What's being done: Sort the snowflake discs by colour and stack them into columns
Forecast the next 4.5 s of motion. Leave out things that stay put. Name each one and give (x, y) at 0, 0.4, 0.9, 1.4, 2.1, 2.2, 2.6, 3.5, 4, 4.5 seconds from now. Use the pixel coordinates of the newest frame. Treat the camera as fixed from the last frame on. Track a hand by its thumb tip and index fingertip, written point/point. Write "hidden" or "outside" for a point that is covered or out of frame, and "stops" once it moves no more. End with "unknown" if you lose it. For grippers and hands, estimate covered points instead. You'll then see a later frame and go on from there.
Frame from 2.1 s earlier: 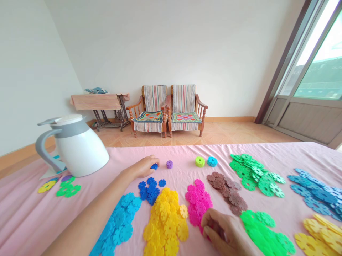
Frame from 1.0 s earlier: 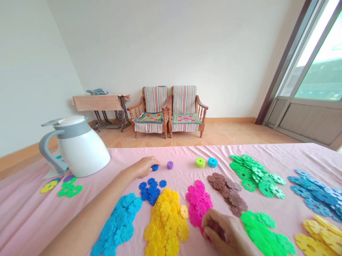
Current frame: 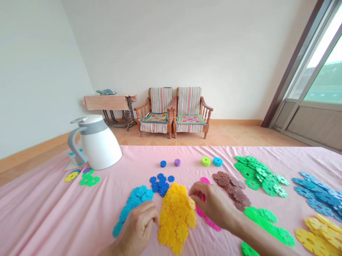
dark blue snowflake disc: (171, 178) (171, 178) (169, 172) (165, 179) (161, 160) (162, 160) (163, 162) (163, 162) hidden hidden
dark blue snowflake disc: hidden hidden hidden hidden (160, 176) (160, 176) (160, 176) (159, 177) (159, 161) (162, 162)
left hand: (148, 218)/(154, 228) (149, 217)/(155, 229) (150, 220)/(155, 232) (157, 190)/(160, 177) (163, 163)/(161, 160) (163, 163)/(162, 160) (164, 165)/(164, 163) (156, 179)/(163, 177) (157, 166)/(160, 162) (160, 165)/(165, 163)
right hand: (196, 196)/(191, 201) (177, 179)/(172, 178) (167, 168)/(168, 167) (166, 178)/(168, 179) (189, 179)/(189, 181) (191, 182)/(190, 183) (193, 185)/(192, 188) (194, 187)/(192, 190) stops

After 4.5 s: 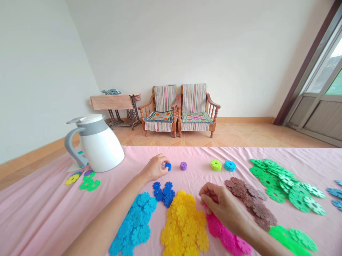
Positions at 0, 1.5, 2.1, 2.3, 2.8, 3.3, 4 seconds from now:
dark blue snowflake disc: (157, 186) (163, 165) (168, 164) (168, 164) (168, 165) (168, 165) hidden
dark blue snowflake disc: hidden (161, 192) (161, 192) (161, 192) (161, 192) (161, 195) (165, 169)
left hand: (165, 168)/(170, 166) (161, 170)/(163, 165) (167, 168)/(168, 165) (167, 168)/(168, 164) (163, 203)/(173, 194) (164, 204)/(173, 198) (163, 173)/(164, 168)

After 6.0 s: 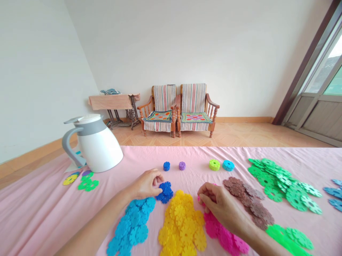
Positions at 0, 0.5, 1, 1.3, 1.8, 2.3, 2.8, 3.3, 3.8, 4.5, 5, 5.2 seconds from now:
dark blue snowflake disc: (162, 186) (163, 174) (166, 164) stops
left hand: (160, 191)/(164, 184) (161, 179)/(163, 173) (165, 167)/(165, 163) (166, 168)/(166, 163) (165, 170)/(174, 163) (165, 169)/(173, 165) (164, 170)/(170, 164) (165, 168)/(170, 164) (165, 169)/(170, 164) (166, 171)/(172, 169) (164, 169)/(170, 163) (160, 182)/(164, 179)

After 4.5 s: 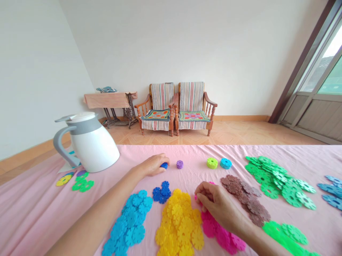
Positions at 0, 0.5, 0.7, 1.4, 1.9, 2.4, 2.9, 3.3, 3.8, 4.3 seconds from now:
dark blue snowflake disc: hidden (157, 191) (157, 191) (158, 181) (163, 162) (164, 163) (164, 163) (164, 163) (164, 163) hidden
dark blue snowflake disc: (165, 184) (165, 184) (165, 184) (165, 184) (165, 184) (165, 184) (165, 184) (165, 184) (164, 185) (162, 161)
left hand: (163, 170)/(170, 168) (162, 169)/(167, 162) (157, 181)/(161, 179) (156, 187)/(160, 181) (164, 166)/(163, 162) (153, 168)/(159, 171) (155, 170)/(162, 172) (159, 188)/(171, 185) (159, 188)/(167, 185) (159, 165)/(163, 161)
right hand: (202, 197)/(198, 202) (200, 194)/(198, 200) (200, 193)/(199, 199) (216, 212)/(214, 221) (218, 213)/(216, 222) (216, 213)/(214, 222) stops

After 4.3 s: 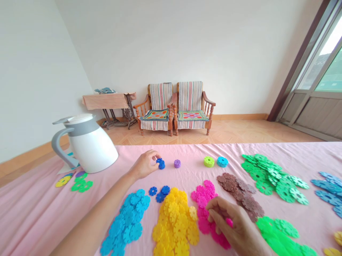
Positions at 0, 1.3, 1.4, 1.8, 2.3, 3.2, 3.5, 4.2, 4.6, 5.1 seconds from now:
dark blue snowflake disc: (160, 198) (162, 193) (162, 192) (159, 167) (160, 162) (161, 162) (161, 162) hidden hidden hidden
dark blue snowflake disc: hidden hidden hidden (162, 195) (162, 195) (163, 194) (160, 175) (161, 162) stops
left hand: (157, 164)/(161, 160) (163, 194)/(167, 190) (163, 195)/(167, 190) (155, 173)/(159, 167) (158, 165)/(161, 162) (159, 198)/(165, 197) (157, 180)/(163, 175) (158, 164)/(161, 159) (158, 196)/(166, 192) (161, 196)/(166, 192)

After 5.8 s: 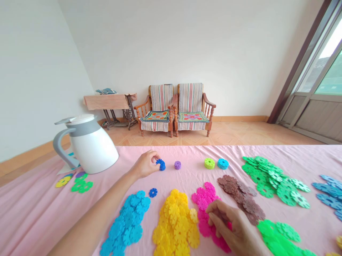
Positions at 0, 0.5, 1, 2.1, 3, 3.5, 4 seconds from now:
dark blue snowflake disc: (153, 193) (153, 193) (153, 192) (171, 172) (161, 180) (161, 182) (160, 161)
left hand: (158, 165)/(160, 161) (158, 164)/(161, 161) (149, 195)/(152, 190) (158, 177)/(163, 176) (158, 179)/(158, 182) (158, 186)/(161, 182) (160, 166)/(158, 161)

